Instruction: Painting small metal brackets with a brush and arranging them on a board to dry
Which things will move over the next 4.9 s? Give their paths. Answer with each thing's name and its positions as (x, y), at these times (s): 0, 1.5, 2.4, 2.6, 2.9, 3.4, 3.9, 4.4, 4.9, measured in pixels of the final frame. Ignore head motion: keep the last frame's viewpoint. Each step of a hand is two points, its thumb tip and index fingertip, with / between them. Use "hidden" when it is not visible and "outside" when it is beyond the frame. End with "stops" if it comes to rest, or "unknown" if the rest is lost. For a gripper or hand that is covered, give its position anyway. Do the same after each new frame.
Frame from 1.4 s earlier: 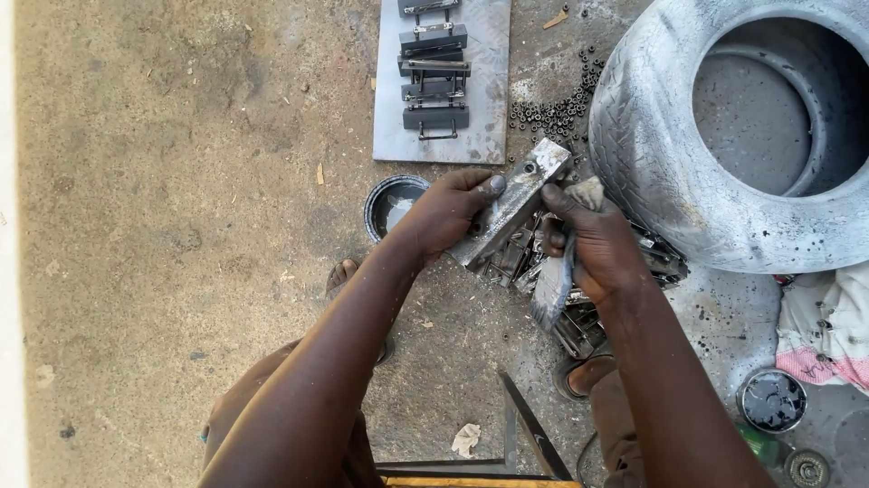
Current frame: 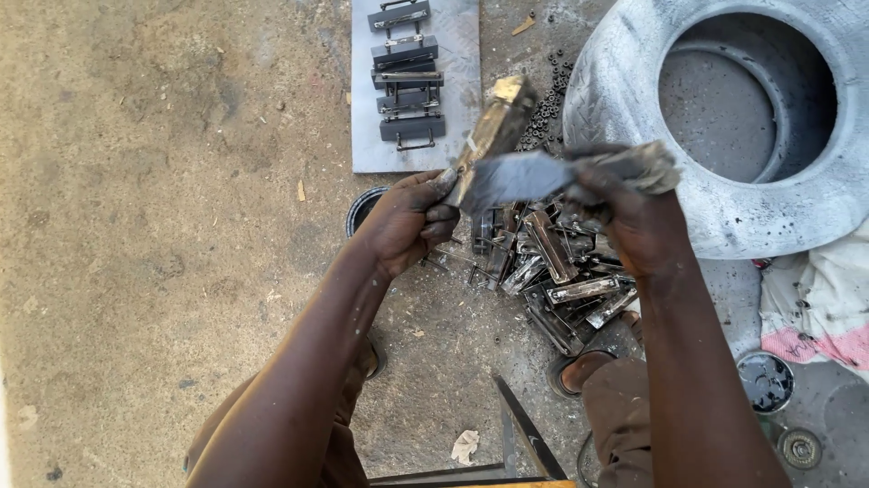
metal angle bracket with holes: (492, 138) (496, 168) (508, 158) (513, 166) (514, 170) (508, 174) (512, 155) (483, 169) (402, 89)
paintbrush with rag-wrapped handle: (557, 175) (524, 233) (566, 187) (618, 150) (531, 204) (617, 160) (550, 181) (531, 196) (528, 172)
left hand: (451, 181)/(456, 182) (449, 199)/(453, 196) (477, 208)/(475, 193) (471, 203)/(474, 187) (467, 212)/(470, 196) (467, 200)/(474, 187) (458, 198)/(461, 186) (456, 201)/(457, 191) (376, 125)/(385, 121)
right hand: (579, 170)/(576, 155) (574, 205)/(572, 184) (592, 174)/(577, 173) (622, 147)/(614, 146) (526, 203)/(518, 206) (636, 147)/(621, 148) (559, 187)/(550, 172) (544, 189)/(539, 176) (539, 159)/(540, 179)

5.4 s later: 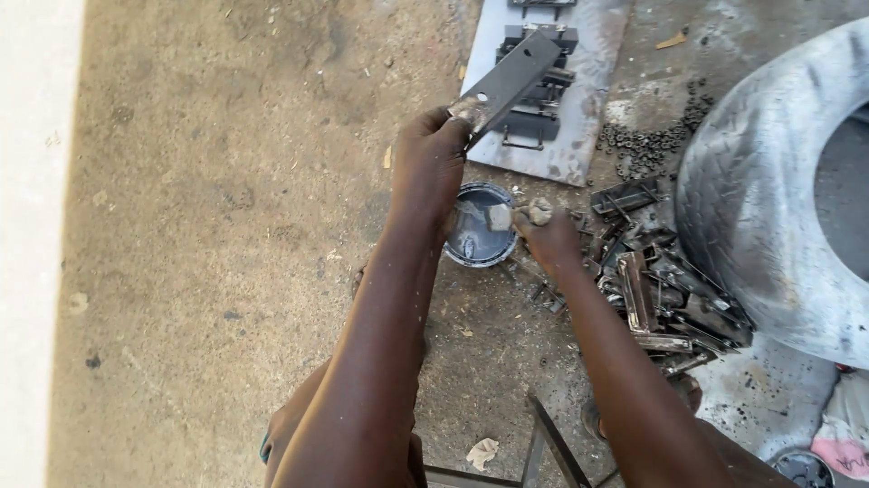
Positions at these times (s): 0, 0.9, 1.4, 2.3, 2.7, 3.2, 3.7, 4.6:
metal angle bracket with holes: (506, 87) (496, 50) (533, 123) (547, 152) (580, 150) (573, 146) (586, 147) (581, 154)
paintbrush with rag-wrapped handle: (513, 217) (518, 219) (617, 195) (652, 152) (706, 147) (681, 155) (753, 137) (762, 128)
left hand: (474, 123)/(482, 114) (462, 92)/(457, 77) (492, 123)/(491, 116) (531, 146)/(536, 142) (534, 145)/(528, 171) (523, 144)/(529, 143) (527, 149)/(535, 150) (529, 164)/(527, 179)
right hand: (519, 217)/(527, 219) (535, 213)/(563, 220) (661, 181)/(651, 197) (702, 145)/(688, 154) (737, 131)/(739, 135) (714, 140)/(712, 137) (798, 118)/(792, 120) (788, 121)/(790, 122)

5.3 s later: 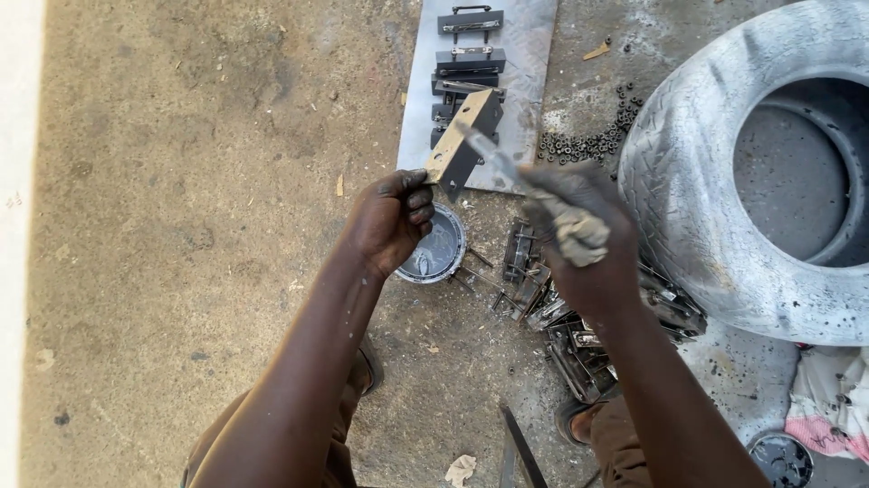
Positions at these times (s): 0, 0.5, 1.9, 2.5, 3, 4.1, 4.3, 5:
metal angle bracket with holes: (462, 141) (476, 123) (502, 151) (480, 161) hidden (454, 149) (397, 89) (321, 69)
paintbrush with rag-wrapped handle: (523, 180) (524, 198) (634, 135) (629, 183) (503, 231) (545, 196) (519, 217) (437, 233)
left hand: (425, 176)/(414, 183) (430, 172)/(422, 180) (442, 182)/(420, 195) (442, 195)/(444, 190) (473, 222)/(475, 233) (422, 177)/(433, 183) (360, 141)/(380, 144) (306, 107)/(313, 138)
right hand: (489, 223)/(482, 197) (545, 201)/(536, 211) (652, 133)/(653, 123) (603, 177)/(600, 194) (522, 247)/(509, 215) (509, 194)/(536, 179) (524, 199)/(525, 226) (421, 237)/(430, 246)

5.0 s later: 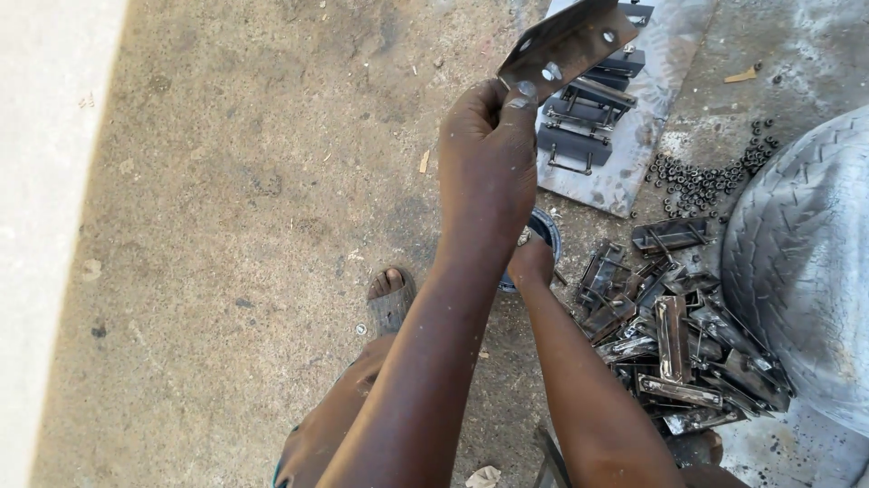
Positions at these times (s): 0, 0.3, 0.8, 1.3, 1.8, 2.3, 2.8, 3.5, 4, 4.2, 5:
metal angle bracket with holes: (568, 47) (595, 45) (612, 70) (650, 132) (672, 199) (692, 185) (667, 194) (684, 196) (684, 178) (672, 173) (677, 163)
paintbrush with rag-wrapped handle: (527, 239) (553, 243) (555, 266) (776, 253) (746, 229) (756, 222) (765, 233) (836, 224) (823, 226) (729, 241) (745, 253)
left hand: (522, 89)/(522, 129) (534, 107)/(555, 102) (547, 117)/(570, 113) (585, 150)/(604, 172) (632, 212)/(638, 222) (621, 199)/(630, 211) (605, 196)/(616, 211) (608, 201)/(619, 215) (608, 189)/(621, 203) (601, 193)/(613, 207) (600, 179)/(609, 190)
right hand: (509, 238)/(515, 249) (542, 244)/(543, 258) (569, 259)/(571, 274) (828, 256)/(798, 256) (802, 224)/(783, 225) (813, 212)/(788, 226) (767, 222)/(773, 222) outside (805, 226)/(827, 221) (754, 246)/(735, 229) (749, 267)/(744, 245)

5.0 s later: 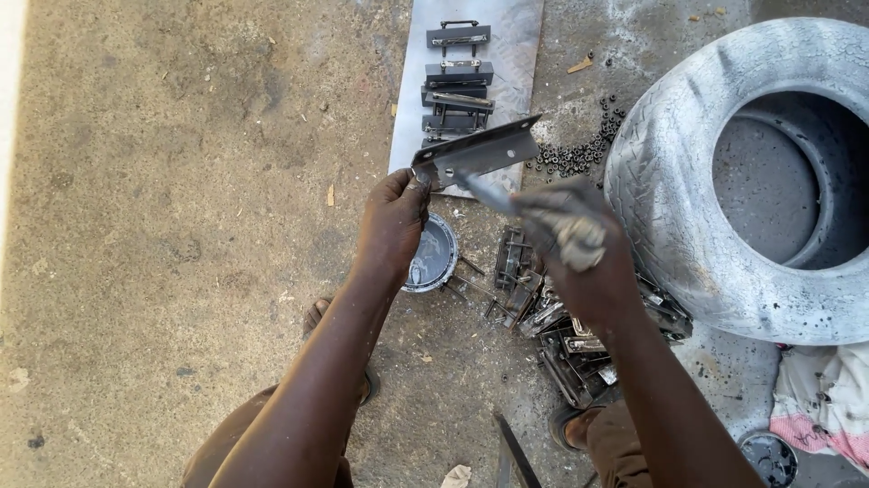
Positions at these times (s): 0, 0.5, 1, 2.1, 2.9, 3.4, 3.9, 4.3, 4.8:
metal angle bracket with holes: (477, 152) (475, 154) (483, 155) (500, 200) (511, 185) (475, 179) (477, 153) (476, 148) (481, 154)
paintbrush with rag-wrapped handle: (520, 210) (571, 179) (545, 195) (538, 224) (642, 183) (557, 190) (589, 195) (606, 174) (636, 170)
left hand: (423, 179)/(434, 186) (424, 180)/(437, 188) (428, 177)/(441, 184) (465, 199)/(482, 208) (457, 192)/(467, 198) (433, 192)/(436, 210) (415, 175)/(428, 179) stops
right hand: (528, 220)/(516, 204) (582, 189)/(590, 173) (557, 198)/(561, 189) (540, 210)/(542, 219) (658, 169)/(652, 166) (575, 187)/(565, 181) (596, 195)/(591, 191) (628, 184)/(629, 173) (657, 174)/(664, 170)

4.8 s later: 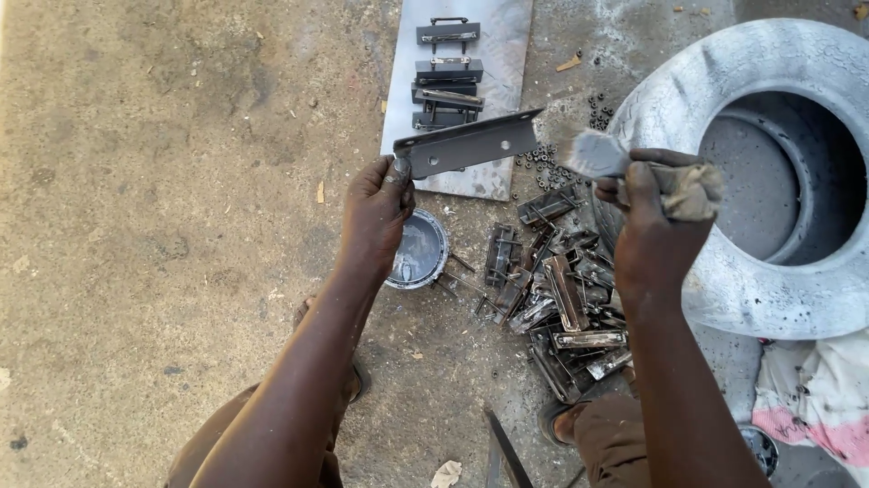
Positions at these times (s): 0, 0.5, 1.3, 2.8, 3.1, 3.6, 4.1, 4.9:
metal angle bracket with holes: (467, 145) (469, 148) (387, 119) (400, 132) (433, 164) (452, 186) (460, 193) (456, 179)
paintbrush with rag-wrapped handle: (618, 161) (581, 168) (504, 206) (521, 212) (544, 171) (492, 209) (492, 205) (497, 173)
left hand: (401, 163)/(413, 171) (407, 164)/(419, 174) (334, 132)/(355, 144) (342, 155)/(365, 166) (391, 181)/(405, 197) (412, 193)/(418, 213) (430, 203)/(435, 219) (419, 198)/(434, 211)
right hand: (638, 165)/(644, 161) (588, 170)/(596, 156) (507, 212)/(506, 195) (538, 222)/(556, 209) (554, 181)/(566, 159) (505, 226)/(492, 207) (498, 211)/(486, 197) (519, 189)/(527, 169)

